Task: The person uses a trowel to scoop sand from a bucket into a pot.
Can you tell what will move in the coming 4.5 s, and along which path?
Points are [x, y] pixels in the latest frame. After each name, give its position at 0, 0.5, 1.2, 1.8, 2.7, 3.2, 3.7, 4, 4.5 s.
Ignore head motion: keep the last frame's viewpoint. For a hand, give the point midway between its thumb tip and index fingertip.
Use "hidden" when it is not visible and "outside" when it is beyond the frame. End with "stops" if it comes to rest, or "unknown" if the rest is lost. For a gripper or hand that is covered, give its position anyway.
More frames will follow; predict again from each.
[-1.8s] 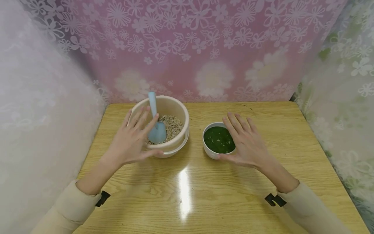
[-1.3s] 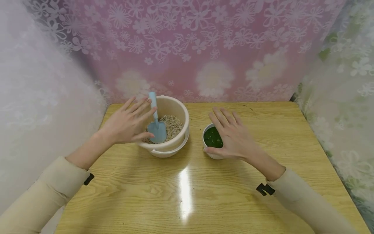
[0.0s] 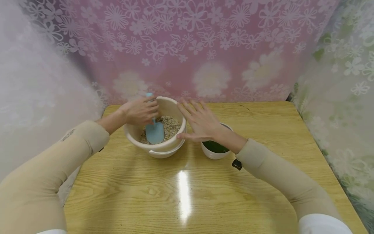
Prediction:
light blue plastic trowel: [154, 126] [152, 127] [151, 124] [148, 117] [147, 114] [150, 115] [152, 117] [152, 120] [153, 122]
left hand: [159, 119] [154, 118] [152, 115] [148, 109] [146, 109] [151, 109] [153, 111] [153, 114] [153, 116]

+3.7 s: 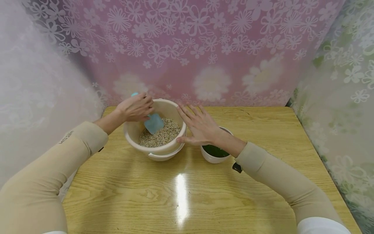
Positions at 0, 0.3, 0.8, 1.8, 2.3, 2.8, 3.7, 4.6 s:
light blue plastic trowel: [152, 120] [153, 122] [153, 124] [157, 127] [157, 128] [161, 132] [161, 128] [157, 123]
left hand: [153, 113] [153, 116] [154, 118] [157, 121] [157, 122] [162, 127] [161, 123] [152, 121]

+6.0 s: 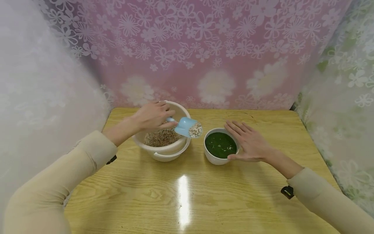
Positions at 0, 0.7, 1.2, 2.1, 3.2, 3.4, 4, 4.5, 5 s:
light blue plastic trowel: [182, 125] [203, 129] [212, 132] [219, 136] [217, 132] [216, 132] [210, 131] [206, 129] [205, 128]
left hand: [176, 122] [198, 123] [209, 125] [216, 129] [212, 127] [211, 127] [206, 126] [204, 122] [201, 121]

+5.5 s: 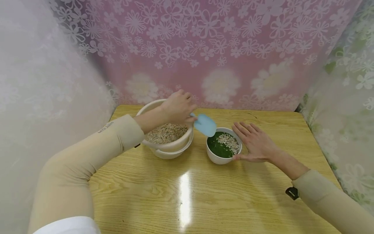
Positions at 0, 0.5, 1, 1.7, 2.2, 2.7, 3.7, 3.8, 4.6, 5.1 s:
light blue plastic trowel: [200, 122] [186, 116] [170, 115] [163, 117] [163, 120] [162, 114] [166, 116] [166, 117] [167, 120] [168, 120]
left hand: [199, 113] [183, 108] [164, 108] [159, 109] [161, 112] [158, 109] [164, 111] [164, 111] [166, 116] [166, 117]
right hand: [236, 141] [226, 135] [210, 129] [195, 124] [193, 121] stops

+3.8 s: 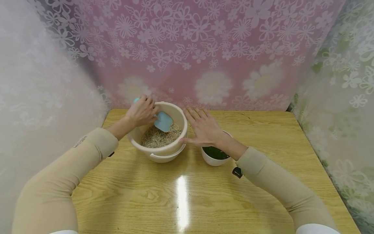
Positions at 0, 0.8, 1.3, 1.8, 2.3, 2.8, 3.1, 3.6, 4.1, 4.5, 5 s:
light blue plastic trowel: [160, 120] [161, 122] [162, 123] [164, 127] [164, 128] [163, 122] [159, 121] [159, 121] [165, 119] [176, 121] [188, 125]
left hand: [158, 114] [160, 119] [160, 120] [161, 122] [161, 123] [159, 118] [155, 116] [154, 117] [160, 115] [171, 117] [185, 119]
right hand: [186, 124] [186, 124] [186, 124] [186, 124] [186, 124] [186, 123] [185, 124] [186, 124] [194, 125] [208, 129] [222, 137]

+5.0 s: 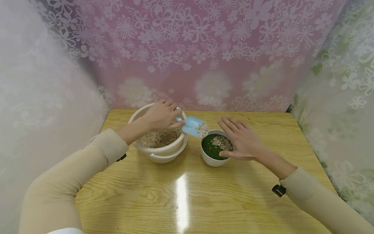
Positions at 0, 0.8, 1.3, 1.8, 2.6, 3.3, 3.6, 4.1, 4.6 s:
light blue plastic trowel: [188, 125] [203, 133] [208, 136] [211, 138] [209, 138] [204, 135] [202, 132] [199, 130] [196, 128]
left hand: [186, 119] [200, 126] [205, 128] [209, 130] [207, 129] [201, 127] [200, 123] [196, 122] [193, 120]
right hand: [222, 137] [230, 144] stops

